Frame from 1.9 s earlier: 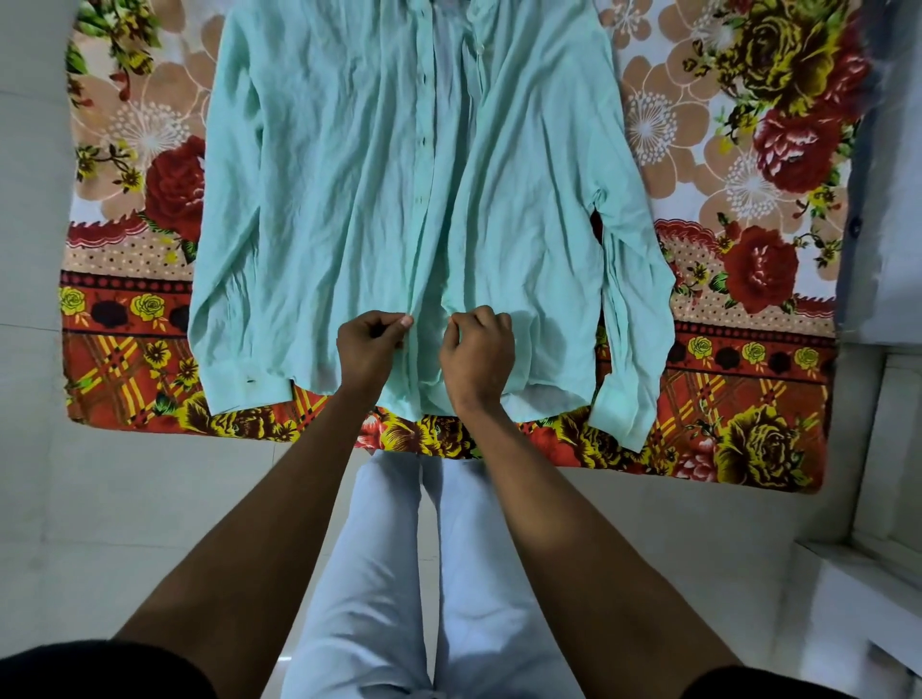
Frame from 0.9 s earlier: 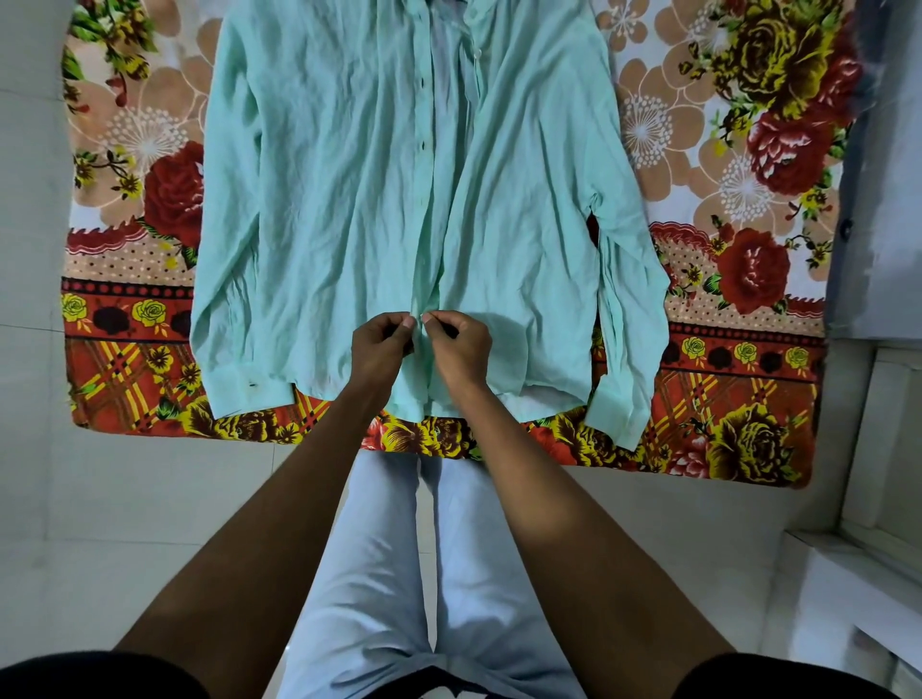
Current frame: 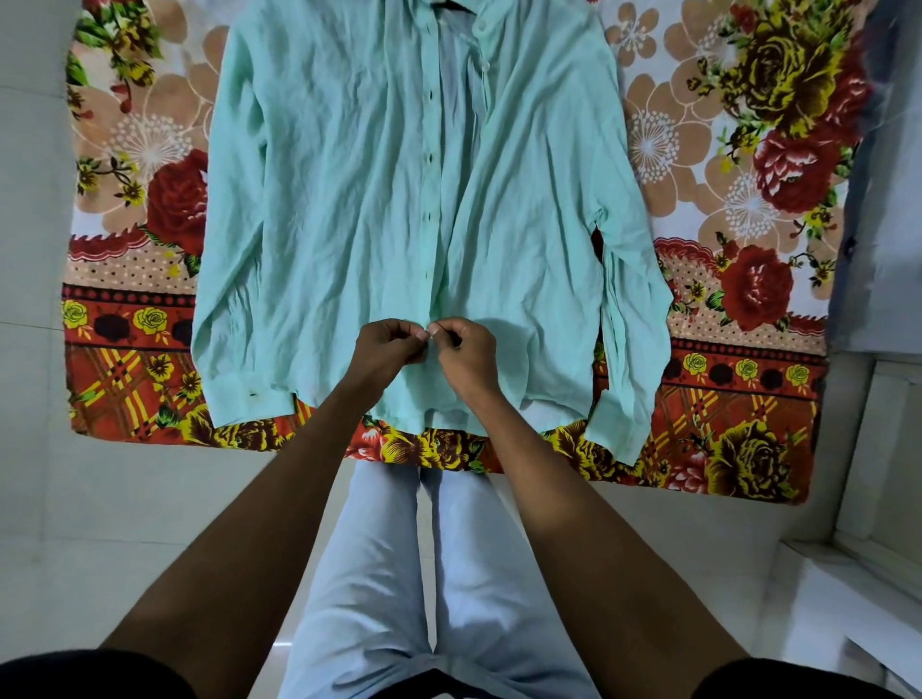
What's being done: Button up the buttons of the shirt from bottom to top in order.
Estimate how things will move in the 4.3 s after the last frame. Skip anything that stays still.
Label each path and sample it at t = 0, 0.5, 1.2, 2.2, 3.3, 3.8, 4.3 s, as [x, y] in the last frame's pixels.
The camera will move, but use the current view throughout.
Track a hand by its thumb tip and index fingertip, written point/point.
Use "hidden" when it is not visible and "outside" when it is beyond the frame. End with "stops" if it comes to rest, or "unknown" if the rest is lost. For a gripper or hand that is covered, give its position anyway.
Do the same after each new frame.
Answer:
left hand: [422, 341]/[424, 343] [422, 340]/[422, 347] [444, 299]/[421, 289] [417, 282]/[420, 282] [414, 283]/[416, 285] [431, 234]/[420, 227] [411, 234]/[412, 238]
right hand: [438, 328]/[432, 330] [446, 333]/[438, 331] [451, 308]/[444, 299] [433, 277]/[431, 279] [434, 276]/[429, 284] [444, 246]/[437, 238] [465, 237]/[464, 232]

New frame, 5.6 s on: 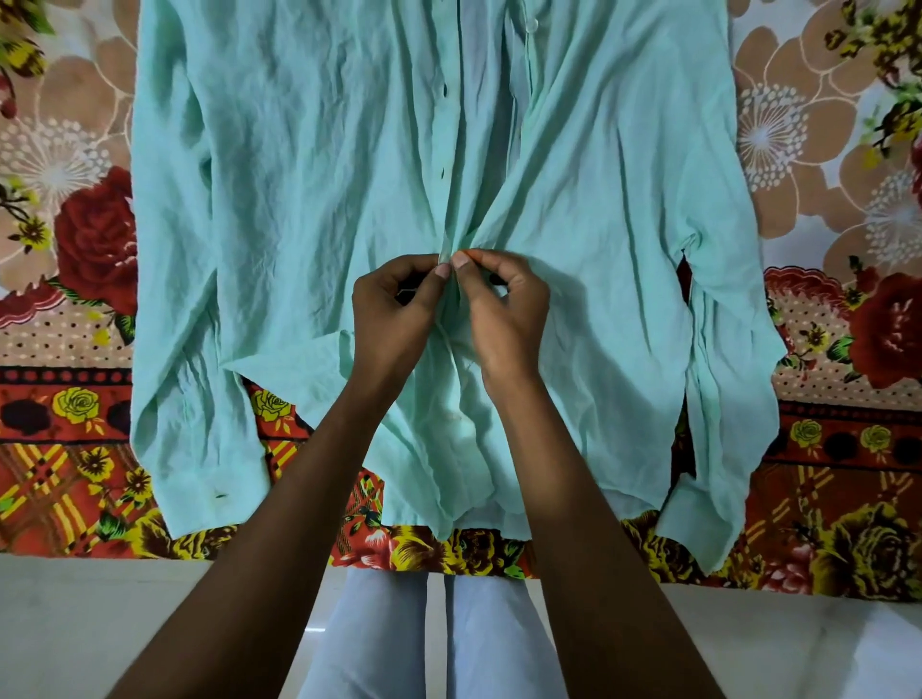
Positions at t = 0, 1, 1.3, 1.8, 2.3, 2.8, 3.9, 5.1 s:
mint green button-up shirt: [447, 231] [449, 230] [455, 229] [461, 225] [457, 231] [461, 238] [466, 231] [464, 231]
left hand: [441, 269]/[444, 265] [448, 261]/[450, 260] [449, 262]/[452, 266] [480, 185]/[448, 174] [449, 166]/[447, 172] [429, 170]/[431, 186] [453, 172]/[462, 163] [449, 165]/[462, 178]
right hand: [464, 259]/[463, 257] [469, 248]/[464, 246] [470, 241]/[468, 255] [495, 206]/[484, 183] [510, 202]/[509, 204] [510, 196]/[530, 215] [473, 153]/[471, 146] [479, 155]/[485, 146]

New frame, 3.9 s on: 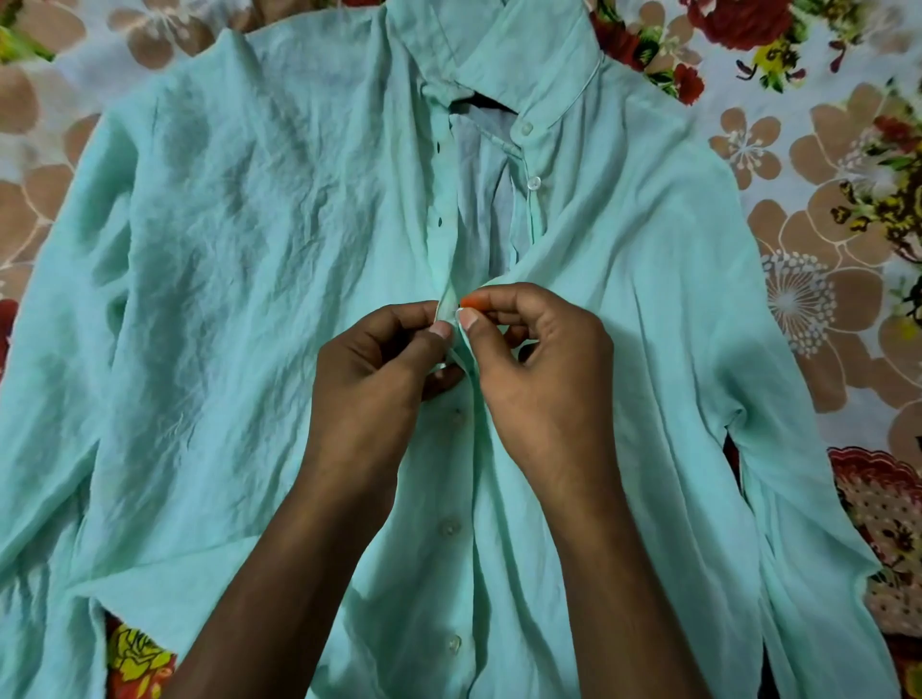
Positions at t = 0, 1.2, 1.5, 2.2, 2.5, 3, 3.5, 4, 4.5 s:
left hand: [445, 330]/[456, 320] [439, 320]/[455, 336] [442, 290]/[450, 316] [440, 238]/[422, 254] [430, 205]/[431, 220] [446, 220]/[469, 219] [459, 229]/[460, 233] [453, 190]/[446, 218] [455, 172]/[456, 176]
right hand: [471, 309]/[469, 302] [478, 311]/[486, 303] [510, 297]/[511, 295] [536, 271]/[528, 255] [546, 241]/[528, 218] [470, 209]/[514, 209] [474, 209]/[516, 204] [527, 197]/[529, 181] [536, 179]/[521, 172]

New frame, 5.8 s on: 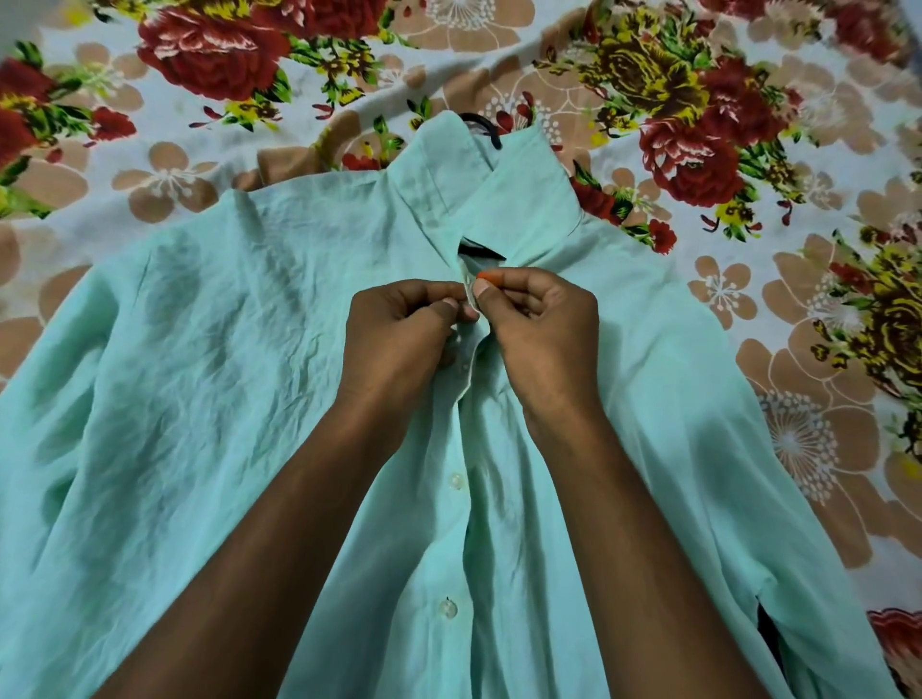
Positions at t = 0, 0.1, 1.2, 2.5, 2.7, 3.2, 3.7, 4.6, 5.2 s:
mint green button-up shirt: [454, 540] [454, 541] [452, 535] [450, 538] [451, 539] [454, 521] [446, 510] [448, 499] [446, 501]
left hand: [449, 308]/[472, 307] [459, 304]/[470, 306] [455, 304]/[464, 308] [448, 306]/[453, 314] [447, 303]/[460, 319] [494, 235]/[470, 228] [447, 236]/[442, 238] [462, 242]/[462, 237] [454, 240]/[434, 215]
right hand: [482, 287]/[483, 280] [478, 292]/[479, 286] [477, 295]/[499, 278] [480, 299]/[496, 290] [477, 299]/[501, 287] [505, 240]/[510, 232] [503, 270]/[502, 257] [477, 231]/[514, 224] [484, 244]/[528, 231]

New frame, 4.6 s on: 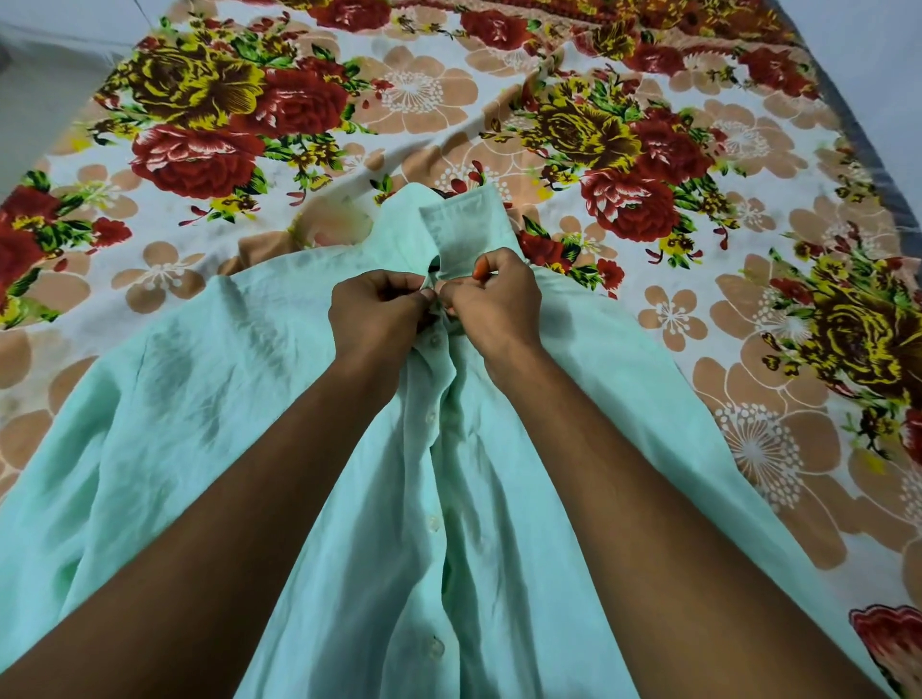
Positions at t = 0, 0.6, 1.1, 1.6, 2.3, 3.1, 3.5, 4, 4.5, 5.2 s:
mint green button-up shirt: [435, 540] [434, 542] [433, 542] [424, 539] [460, 622] outside outside outside outside outside
left hand: [426, 299]/[425, 295] [418, 299]/[399, 278] [428, 307]/[389, 279] [428, 299]/[418, 300] [25, 664]/[24, 598] outside outside outside outside outside
right hand: [437, 289]/[468, 280] [447, 298]/[483, 284] [422, 289]/[462, 284] [447, 288]/[471, 271] [117, 592]/[113, 509] outside outside outside outside outside

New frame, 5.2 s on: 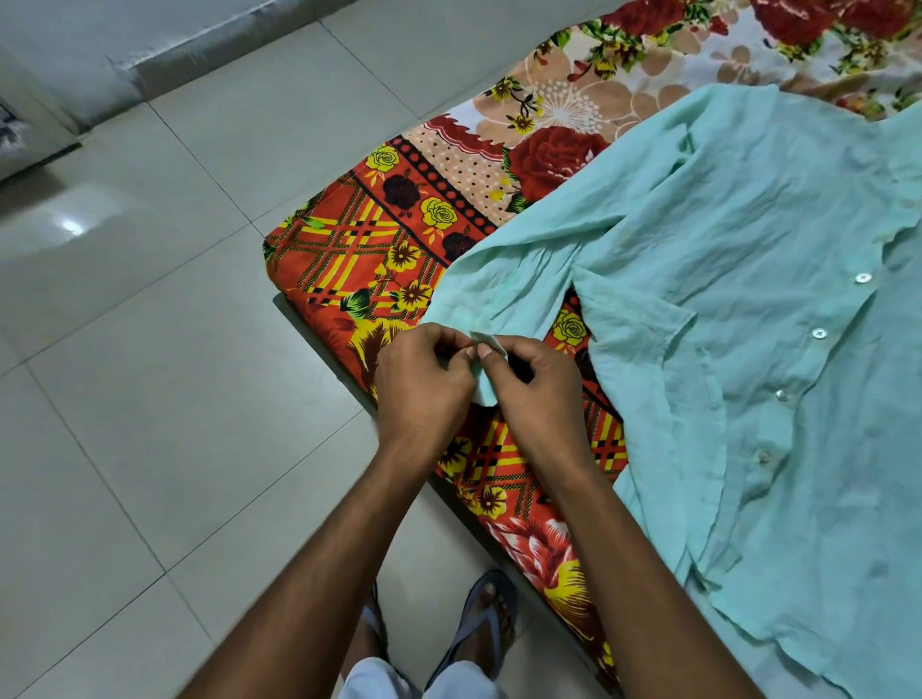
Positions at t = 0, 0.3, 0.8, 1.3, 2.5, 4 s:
mint green button-up shirt: [800, 346] [797, 347] [801, 350] [802, 352] outside outside
left hand: [467, 344]/[471, 343] [467, 344]/[463, 335] [477, 325]/[461, 323] [463, 356]/[453, 321] outside outside
right hand: [486, 344]/[476, 338] [497, 337]/[478, 341] [482, 345]/[481, 348] [478, 356]/[477, 353] outside outside

